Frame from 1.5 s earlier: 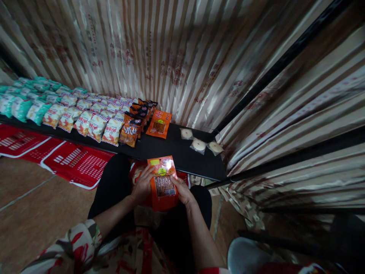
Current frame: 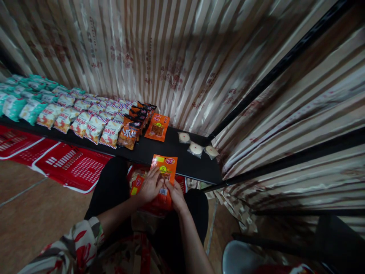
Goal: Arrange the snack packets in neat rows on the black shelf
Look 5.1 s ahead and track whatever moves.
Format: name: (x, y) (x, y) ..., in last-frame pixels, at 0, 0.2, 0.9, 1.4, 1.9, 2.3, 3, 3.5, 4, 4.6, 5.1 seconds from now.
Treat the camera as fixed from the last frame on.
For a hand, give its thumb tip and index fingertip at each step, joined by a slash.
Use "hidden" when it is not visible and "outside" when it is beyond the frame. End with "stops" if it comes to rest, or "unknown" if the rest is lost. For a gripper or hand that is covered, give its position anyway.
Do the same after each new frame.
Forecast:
orange snack stick packet: (162, 181) (160, 181) (151, 171) (147, 174) (151, 172) (156, 165) (161, 143) (159, 138) (159, 133) stops
left hand: (161, 179)/(162, 172) (161, 178)/(163, 171) (151, 174)/(154, 171) (149, 168)/(149, 167) (150, 166)/(152, 165) (155, 159)/(157, 158) (159, 136)/(161, 134) (155, 133)/(153, 129) (153, 131)/(154, 128) (155, 132)/(156, 129) (155, 134)/(156, 131)

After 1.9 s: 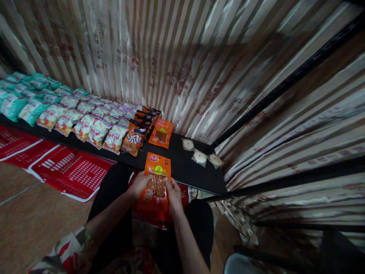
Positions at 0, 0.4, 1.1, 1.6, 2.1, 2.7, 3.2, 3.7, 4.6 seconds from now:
orange snack stick packet: (156, 183) (161, 174) (166, 150) (163, 144) (164, 139) stops
left hand: (156, 176)/(158, 174) (160, 168)/(162, 167) (164, 143)/(166, 141) (159, 139)/(157, 135) (158, 137)/(158, 134) (159, 138)/(160, 135) (160, 141)/(160, 137) (160, 142)/(160, 138) (162, 145)/(163, 140)
right hand: (166, 179)/(164, 178) (170, 170)/(170, 169) (173, 148)/(176, 145) (171, 142)/(172, 139) (168, 139)/(170, 137) (168, 137)/(170, 136) stops

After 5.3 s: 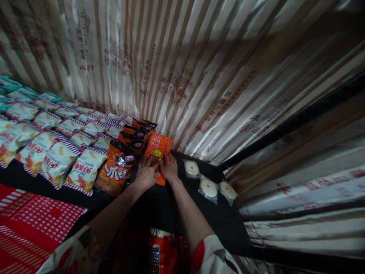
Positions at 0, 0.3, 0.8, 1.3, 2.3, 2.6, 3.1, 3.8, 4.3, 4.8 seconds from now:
orange snack stick packet: (157, 255) (157, 255) (157, 255) (157, 255) (157, 255) (157, 255) (137, 258) (140, 249) (142, 250) (141, 254)
left hand: (155, 172)/(158, 163) (155, 172)/(158, 164) (156, 172)/(158, 165) (156, 173)/(158, 164) (162, 181)/(168, 177) (169, 219)/(176, 214) outside/(162, 265) outside/(144, 266) outside outside
right hand: (161, 159)/(164, 154) (161, 160)/(164, 154) (161, 160)/(165, 154) (161, 160)/(165, 154) (173, 170)/(172, 165) (180, 200)/(175, 190) (160, 251)/(150, 241) (148, 265)/(150, 252) (153, 258)/(152, 254) (157, 255)/(153, 250)

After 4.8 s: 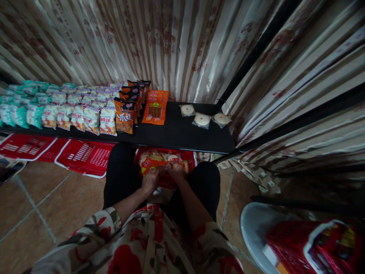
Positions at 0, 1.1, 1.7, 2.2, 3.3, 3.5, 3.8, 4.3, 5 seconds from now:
orange snack stick packet: (161, 168) (163, 181) (162, 178) (159, 178) (161, 169) (161, 168) (160, 164) (161, 163) (165, 157)
left hand: (156, 176)/(160, 176) (155, 178)/(158, 170) (147, 172)/(148, 163) (143, 172)/(146, 164) (153, 164)/(151, 161) (152, 162)/(151, 160) (151, 158)/(150, 157) (153, 156)/(152, 154) (156, 158)/(153, 149)
right hand: (169, 164)/(168, 164) (163, 165)/(162, 168) (163, 165)/(162, 167) unknown

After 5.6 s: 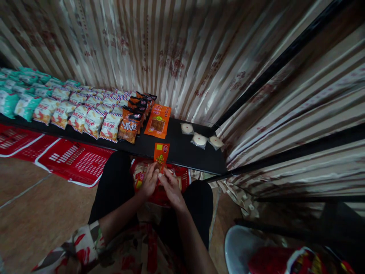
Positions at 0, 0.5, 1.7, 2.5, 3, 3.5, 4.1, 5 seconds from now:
orange snack stick packet: (160, 161) (153, 158) (156, 152) (164, 135) (160, 132) (160, 127) stops
left hand: (157, 169)/(158, 163) (151, 165)/(155, 163) (153, 148)/(157, 150) (160, 131)/(163, 132) (154, 126)/(156, 126) (153, 123)/(153, 120) (156, 126)/(154, 121) (161, 131)/(161, 125)
right hand: (159, 174)/(157, 167) (155, 172)/(154, 164) (164, 152)/(163, 153) (169, 136)/(171, 132) (167, 131)/(167, 128) (166, 128)/(166, 127) stops

